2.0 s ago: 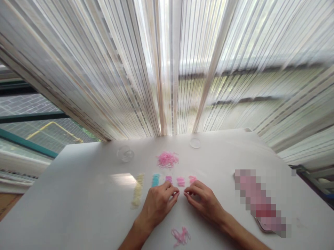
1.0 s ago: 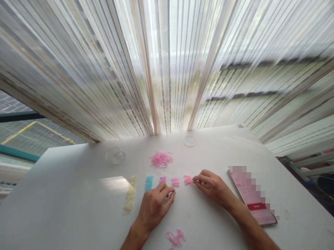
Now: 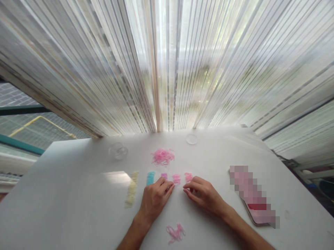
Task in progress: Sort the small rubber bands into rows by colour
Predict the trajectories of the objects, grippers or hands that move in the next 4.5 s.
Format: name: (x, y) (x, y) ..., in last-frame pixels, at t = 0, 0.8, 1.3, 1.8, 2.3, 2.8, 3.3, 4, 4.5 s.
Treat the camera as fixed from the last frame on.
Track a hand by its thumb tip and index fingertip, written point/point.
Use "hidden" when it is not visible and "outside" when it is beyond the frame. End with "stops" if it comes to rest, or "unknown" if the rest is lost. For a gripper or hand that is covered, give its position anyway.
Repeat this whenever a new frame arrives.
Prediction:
purple rubber band: hidden hidden hidden hidden hidden (170, 233) (170, 230) (169, 215) (172, 211)
left hand: (172, 184)/(173, 186) (171, 185)/(173, 187) (160, 184)/(163, 183) (161, 225)/(168, 219) (161, 234)/(170, 228) (162, 233)/(168, 233) (163, 231)/(168, 231) (162, 216)/(165, 219) (166, 213)/(168, 211)
right hand: (186, 189)/(184, 191) (186, 191)/(182, 193) (183, 192)/(177, 187) (182, 192)/(178, 188) (183, 197)/(178, 198) (175, 233)/(175, 231) (177, 232)/(175, 229) (177, 212)/(175, 215) (178, 209)/(176, 212)

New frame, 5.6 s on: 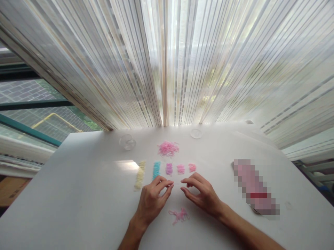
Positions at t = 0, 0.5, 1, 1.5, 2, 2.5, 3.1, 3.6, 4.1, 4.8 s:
purple rubber band: (174, 184) (178, 185) (169, 175) (169, 174) (169, 173) (169, 174) (169, 174) hidden hidden hidden
light pink rubber band: hidden hidden hidden hidden hidden hidden hidden hidden (177, 210) (193, 173)
left hand: (171, 185)/(175, 182) (173, 188)/(176, 186) (164, 178)/(166, 177) (163, 175)/(166, 174) (164, 173)/(166, 172) (164, 172)/(166, 170) (164, 178)/(167, 173) (167, 212)/(171, 215) (168, 212)/(172, 213) (172, 205)/(175, 203)
right hand: (184, 186)/(181, 183) (184, 186)/(182, 187) (184, 187)/(181, 188) (184, 188)/(181, 190) (184, 187)/(181, 190) (184, 188)/(181, 190) (185, 192)/(181, 195) (185, 202)/(184, 207) (180, 211)/(176, 209) (197, 173)/(196, 176)

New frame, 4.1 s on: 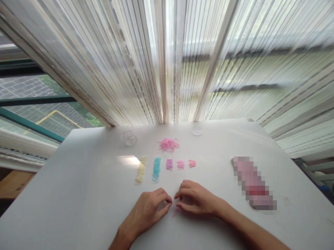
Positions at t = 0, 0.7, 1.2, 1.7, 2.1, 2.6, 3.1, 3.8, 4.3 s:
light pink rubber band: (176, 203) (193, 168) stops
left hand: (168, 205)/(172, 206) (172, 199)/(175, 197) (171, 197)/(174, 199) (170, 199)/(173, 200) (170, 200)/(173, 201) (170, 200)/(173, 202) stops
right hand: (180, 204)/(175, 202) (197, 169)/(196, 171) (198, 168)/(197, 170) (200, 167)/(199, 169) (198, 168)/(198, 170) (198, 168)/(198, 171) (197, 169)/(197, 171) (199, 169)/(197, 171) (199, 167)/(198, 169)

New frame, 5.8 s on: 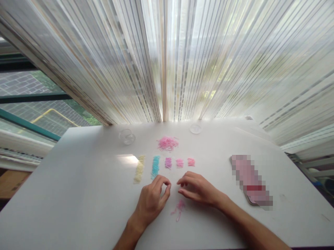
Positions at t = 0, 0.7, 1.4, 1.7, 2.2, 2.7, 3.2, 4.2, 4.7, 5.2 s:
purple rubber band: (172, 185) (177, 181) (176, 175) (178, 176) (178, 176) (168, 169) (168, 169) hidden hidden hidden
left hand: (167, 185)/(169, 187) (171, 183)/(173, 183) (172, 179)/(174, 175) (173, 177)/(176, 177) (175, 177)/(176, 177) (163, 171)/(165, 169) (163, 171)/(164, 167) (176, 205)/(178, 206) (172, 199)/(174, 200) (170, 198)/(173, 199)
right hand: (180, 191)/(178, 187) (181, 182)/(180, 183) (185, 171)/(183, 173) (182, 176)/(180, 177) (182, 176)/(180, 178) (182, 178)/(180, 179) (183, 178)/(180, 180) (185, 192)/(184, 195) (182, 199)/(180, 198) (184, 197)/(180, 199)

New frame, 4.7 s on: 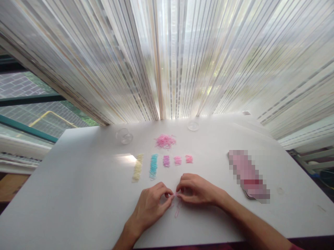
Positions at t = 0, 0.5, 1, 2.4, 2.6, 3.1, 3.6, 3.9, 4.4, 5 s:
light pink rubber band: (175, 194) (175, 193) (178, 190) (177, 186) (178, 175) (187, 165) (192, 162) (191, 163) (190, 163) hidden
left hand: (170, 196)/(172, 197) (168, 195)/(171, 197) (164, 198)/(167, 201) (167, 195)/(169, 196) (165, 196)/(167, 197) (165, 192)/(172, 190) (168, 192)/(172, 193) (168, 195)/(171, 197) (167, 195)/(171, 197) (169, 190)/(171, 191)
right hand: (180, 196)/(178, 195) (182, 194)/(179, 196) (185, 190)/(181, 193) (182, 184)/(180, 187) (184, 177)/(182, 179) (189, 165)/(187, 167) (196, 161)/(195, 164) (195, 162)/(194, 164) (194, 164)/(196, 168) (183, 183)/(182, 183)

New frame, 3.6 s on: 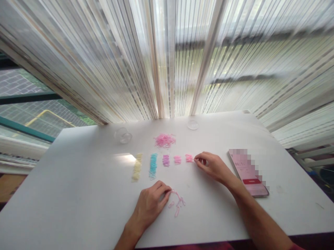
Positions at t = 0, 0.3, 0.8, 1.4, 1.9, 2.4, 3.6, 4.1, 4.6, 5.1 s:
pink rubber band: (174, 191) (173, 194) (172, 195) (172, 190) (174, 186) (175, 181) (179, 174) (178, 164) stops
left hand: (168, 192)/(172, 193) (168, 195)/(171, 196) (167, 195)/(171, 196) (169, 190)/(171, 191) (169, 188)/(171, 187) (168, 183)/(171, 182) (173, 176)/(175, 177) (173, 164)/(175, 163) (173, 164)/(175, 163) (170, 168)/(171, 166)
right hand: (196, 160)/(195, 163) (195, 161)/(194, 164) (194, 163)/(196, 167) (183, 183)/(182, 183) (179, 186)/(178, 188) (180, 182)/(179, 184) (182, 173)/(181, 175) (185, 170)/(185, 171) stops

